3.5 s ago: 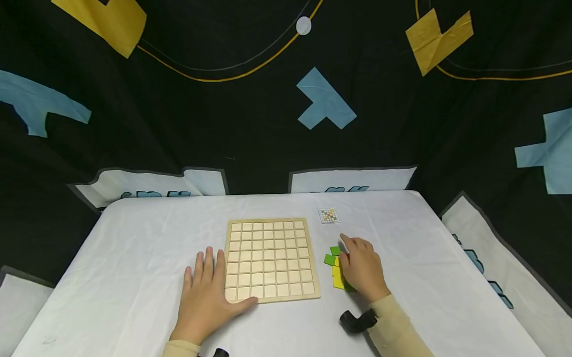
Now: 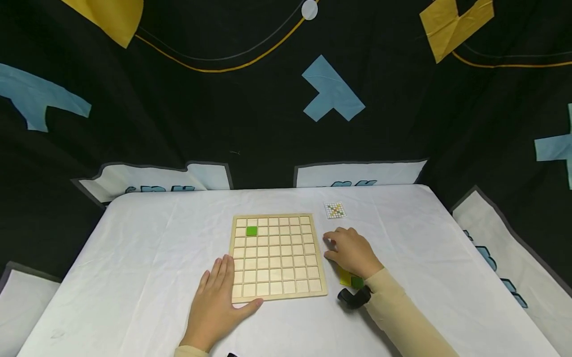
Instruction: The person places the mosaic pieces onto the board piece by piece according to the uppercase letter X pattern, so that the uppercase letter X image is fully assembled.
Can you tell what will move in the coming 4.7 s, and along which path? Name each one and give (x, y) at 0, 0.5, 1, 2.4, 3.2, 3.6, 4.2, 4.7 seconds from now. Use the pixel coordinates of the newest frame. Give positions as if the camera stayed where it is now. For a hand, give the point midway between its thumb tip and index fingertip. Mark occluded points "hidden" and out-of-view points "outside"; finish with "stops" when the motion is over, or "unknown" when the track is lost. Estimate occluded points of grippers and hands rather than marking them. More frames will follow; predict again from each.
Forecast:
green square tile: (336, 255) (337, 254) (320, 240) (262, 240) stops
orange square tile: (357, 255) (357, 255) (357, 255) (357, 255) (357, 254) (356, 253) (318, 243) (278, 246)
right hand: (316, 245) (328, 256) (310, 241) (258, 244) (340, 248) (346, 253) (308, 244) (268, 247)

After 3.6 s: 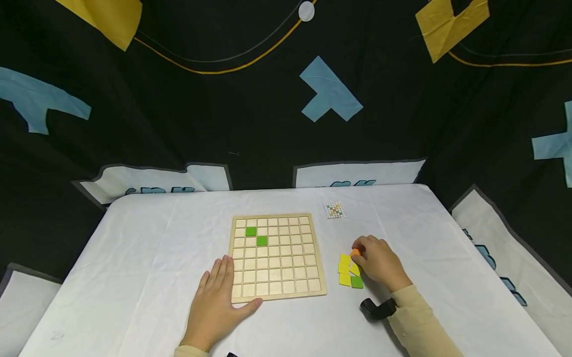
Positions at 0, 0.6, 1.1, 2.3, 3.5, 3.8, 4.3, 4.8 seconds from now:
orange square tile: (356, 253) (317, 243) (277, 246) (273, 250) stops
green square tile: (364, 263) (364, 263) (364, 263) (364, 263) (364, 263) (363, 261) (317, 251) (287, 260)
right hand: (345, 253) (307, 244) (267, 247) (265, 250) (354, 258) (355, 261) (309, 250) (280, 257)

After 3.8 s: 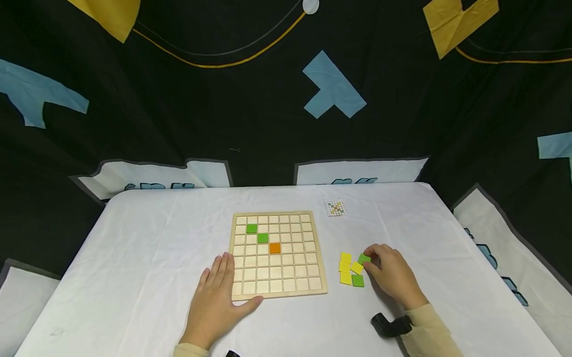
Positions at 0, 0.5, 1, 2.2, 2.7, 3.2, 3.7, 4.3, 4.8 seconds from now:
green square tile: (365, 260) (318, 249) (288, 258) stops
green square tile: (357, 281) (357, 281) (357, 281) (359, 280) (357, 276) (310, 270) (300, 270) stops
right hand: (355, 259) (309, 248) (280, 255) (346, 279) (345, 275) (302, 269) (292, 269) (306, 264) (338, 250)

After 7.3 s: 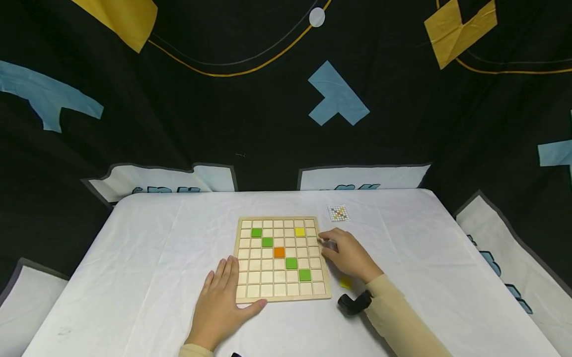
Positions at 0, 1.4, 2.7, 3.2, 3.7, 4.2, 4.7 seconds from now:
yellow square tile: hidden (327, 250) (289, 241) stops
yellow square tile: (345, 284) (345, 284) hidden hidden (345, 279) (311, 260) (270, 262)
right hand: (313, 242) (319, 250) (285, 247) (322, 266) (335, 279) (301, 262) (262, 262)

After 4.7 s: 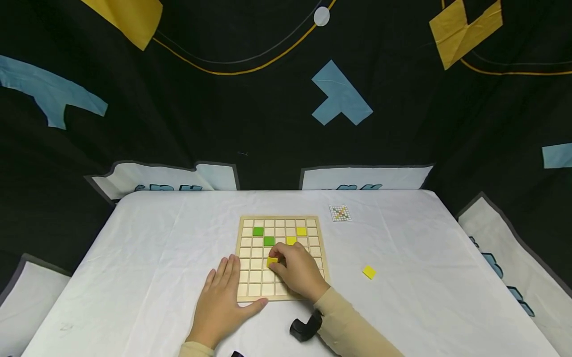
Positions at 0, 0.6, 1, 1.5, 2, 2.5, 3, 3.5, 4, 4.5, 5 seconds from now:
yellow square tile: (369, 272) (369, 272) (369, 272) (369, 272) (369, 272) (320, 262) (259, 272) (254, 275) stops
right hand: (263, 261) (260, 264) (273, 265) (336, 263) (358, 273) (308, 262) (251, 272) (245, 274) (246, 277) (259, 279) (282, 272)

